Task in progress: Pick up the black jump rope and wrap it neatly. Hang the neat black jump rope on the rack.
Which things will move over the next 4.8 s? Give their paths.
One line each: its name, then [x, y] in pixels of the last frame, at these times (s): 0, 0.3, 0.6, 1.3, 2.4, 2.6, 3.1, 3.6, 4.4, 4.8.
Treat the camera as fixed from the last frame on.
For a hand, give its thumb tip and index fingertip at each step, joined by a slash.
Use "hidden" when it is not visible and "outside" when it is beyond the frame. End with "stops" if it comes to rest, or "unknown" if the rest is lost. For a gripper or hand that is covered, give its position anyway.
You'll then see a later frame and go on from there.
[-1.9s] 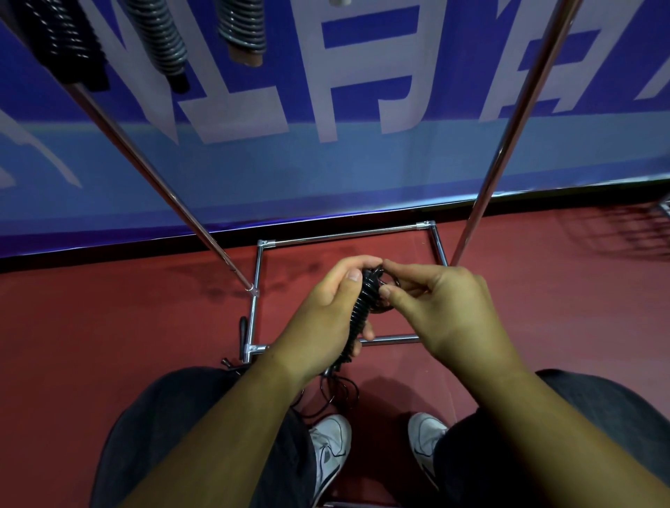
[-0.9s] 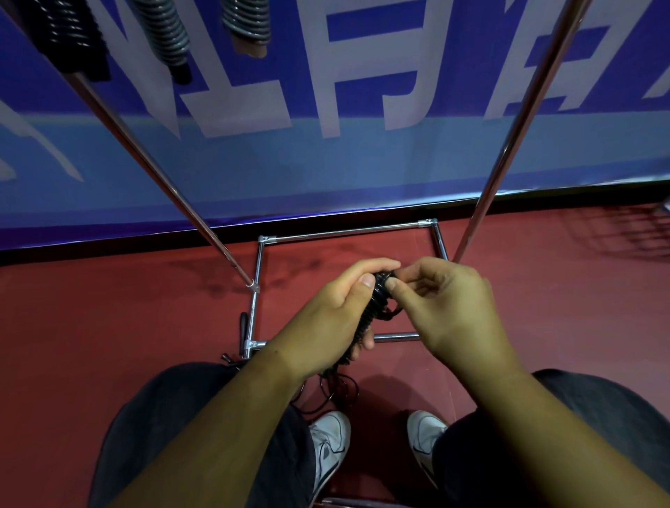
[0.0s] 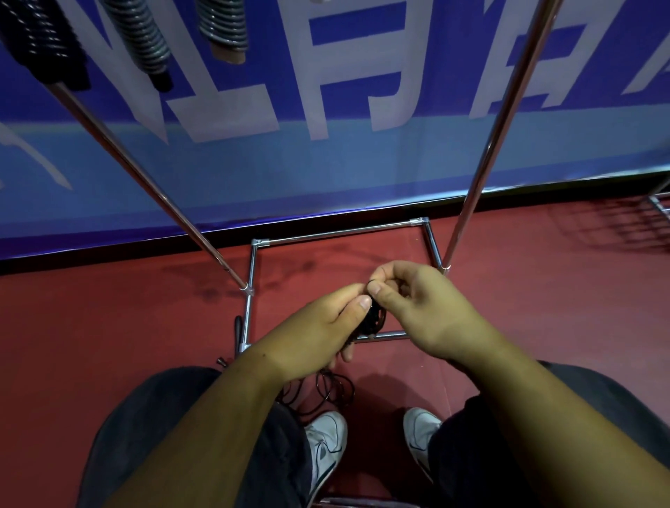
black jump rope: [367, 323] [358, 322] [358, 322] [372, 315] [414, 150] [423, 61] outside outside outside hidden
left hand: [368, 295]/[391, 293] [362, 287]/[384, 292] [364, 284]/[383, 300] [379, 289]/[388, 285] [433, 164]/[413, 110] [451, 71]/outside outside outside [264, 217]/[281, 215] [226, 293]/[239, 289]
right hand: [371, 284]/[371, 294] [375, 270]/[370, 278] [371, 267]/[367, 286] [384, 252]/[376, 274] [460, 41]/[427, 73] outside unknown

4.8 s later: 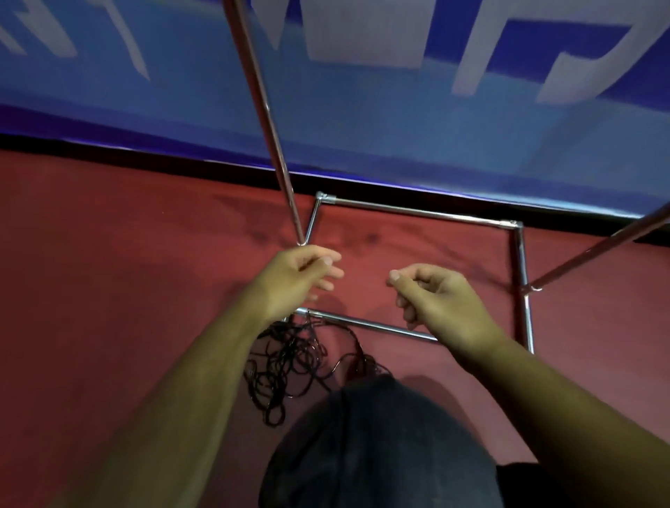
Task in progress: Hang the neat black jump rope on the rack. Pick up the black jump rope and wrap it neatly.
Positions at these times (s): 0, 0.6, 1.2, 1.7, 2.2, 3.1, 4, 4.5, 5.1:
black jump rope: [290, 361] [290, 361] [287, 348] [289, 345] [304, 338] [471, 259] outside outside [583, 353]
left hand: [326, 259]/[341, 259] [303, 329]/[309, 326] [284, 334]/[285, 337] [280, 328]/[277, 320] [307, 333]/[309, 329] [492, 247]/[505, 247] [524, 354]/[524, 354] [566, 446]/[592, 447] [496, 246]/[487, 276]
right hand: [391, 273]/[387, 290] [382, 322]/[374, 330] [359, 328]/[353, 336] [357, 331]/[352, 344] [358, 332]/[356, 339] [421, 276]/[428, 280] outside outside [559, 381]/[564, 400]

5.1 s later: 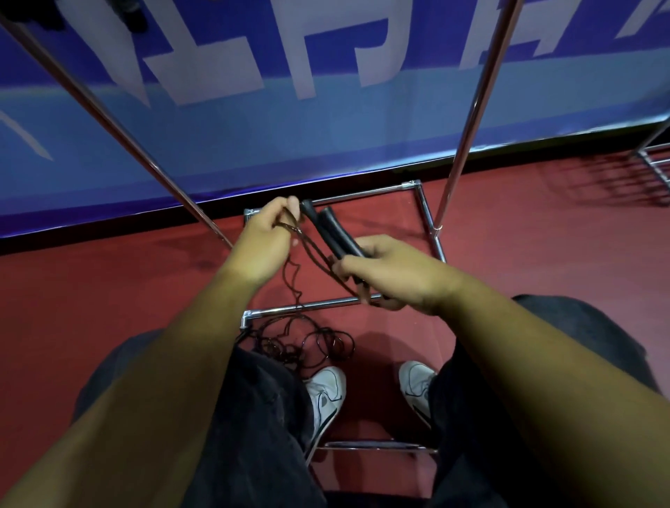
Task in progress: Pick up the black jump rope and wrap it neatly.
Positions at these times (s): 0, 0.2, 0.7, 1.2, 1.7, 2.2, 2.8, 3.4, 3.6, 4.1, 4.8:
black jump rope: [340, 243] [345, 226] [369, 217] [362, 276] [350, 278] [343, 290] [347, 288] [332, 288] [335, 255] [316, 208] [331, 211]
left hand: [298, 199]/[304, 221] [291, 210]/[301, 225] [308, 253]/[318, 231] [320, 238]/[348, 247] [315, 228]/[344, 252] [341, 245]/[309, 289] [340, 249]/[329, 286] [329, 233]/[308, 286] [295, 217]/[304, 274] [295, 207]/[313, 255] [292, 205]/[333, 228]
right hand: [340, 266]/[346, 276] [338, 247]/[350, 256] [357, 233]/[371, 251] [352, 292]/[361, 303] [334, 290]/[351, 312] [325, 302]/[347, 324] [328, 293]/[352, 319] [331, 287]/[361, 315] [380, 192]/[395, 260] [373, 205]/[349, 237] [338, 227]/[316, 269]

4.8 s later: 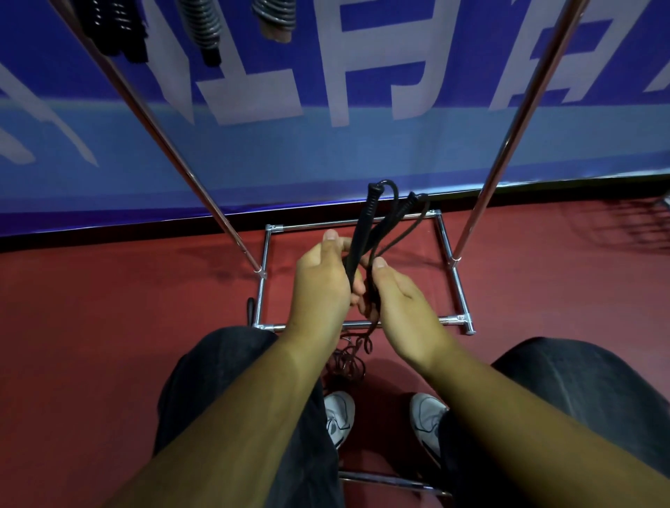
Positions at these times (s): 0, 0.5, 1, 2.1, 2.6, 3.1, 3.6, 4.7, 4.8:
black jump rope: [367, 239] [385, 245] [341, 246] [359, 283] [358, 235] [385, 260] [392, 267] [345, 257] [349, 275]
left hand: [330, 230]/[367, 254] [353, 231]/[373, 289] [307, 224]/[319, 274] [329, 251]/[333, 306] [336, 234]/[350, 279] [353, 237]/[355, 286] [368, 247]/[360, 292] [320, 232]/[316, 273] [329, 247]/[321, 284]
right hand: [373, 255]/[349, 293] [372, 260]/[371, 308] [410, 274]/[404, 288] [395, 237]/[418, 284] [382, 244]/[365, 272] [351, 292]/[352, 301] [360, 310]/[359, 320] [339, 320]/[357, 332] [344, 308]/[366, 321]

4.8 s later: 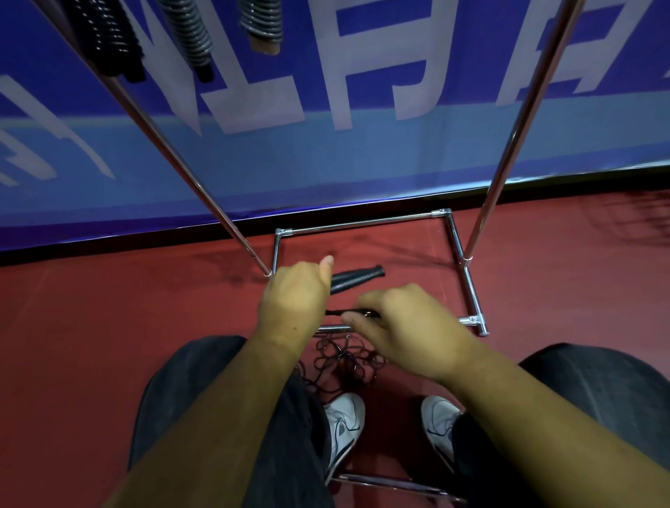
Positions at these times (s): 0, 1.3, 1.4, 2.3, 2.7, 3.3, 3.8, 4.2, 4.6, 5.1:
black jump rope: [348, 281] [376, 275] [366, 266] [373, 269] [370, 302] [393, 326] [385, 325] [374, 280] [367, 253] [384, 265]
left hand: [329, 253]/[322, 290] [345, 250]/[347, 303] [339, 245]/[346, 298] [338, 246]/[346, 273] [356, 268]/[350, 305] [389, 294]/[348, 332] [367, 290]/[342, 325] [344, 259]/[355, 297] [333, 245]/[351, 279] [339, 245]/[334, 283]
right hand: [342, 314]/[365, 327] [368, 286]/[377, 304] [365, 276]/[366, 298] [343, 287]/[351, 319] [366, 272]/[393, 307] [362, 284]/[409, 308] [364, 287]/[382, 316] [374, 286]/[365, 290] [364, 270]/[354, 263] [358, 252]/[363, 309]

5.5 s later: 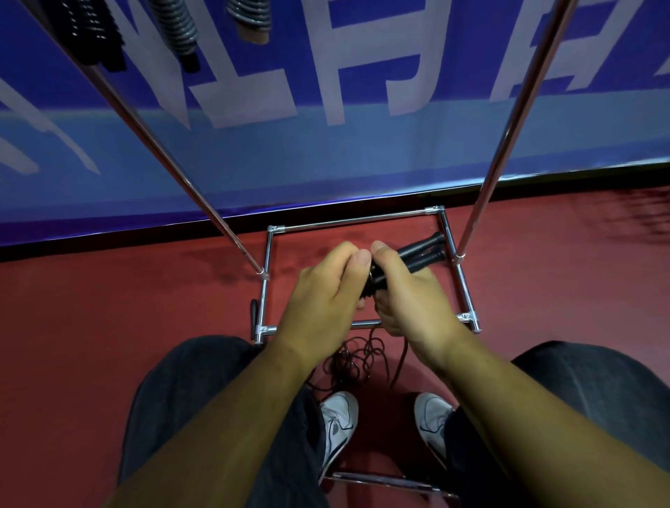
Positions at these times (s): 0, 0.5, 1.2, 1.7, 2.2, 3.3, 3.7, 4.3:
black jump rope: [400, 263] [393, 271] [398, 263] [394, 265] [394, 267] [406, 272] [401, 273] [392, 274]
left hand: [363, 250]/[365, 281] [337, 245]/[362, 279] [351, 245]/[359, 274] [343, 260]/[360, 270] [357, 235]/[373, 279] [396, 238]/[379, 257] unknown
right hand: [371, 243]/[384, 295] [361, 255]/[363, 294] [379, 240]/[376, 286] [366, 249]/[363, 292] [364, 243]/[360, 300] [401, 235]/[413, 296] unknown

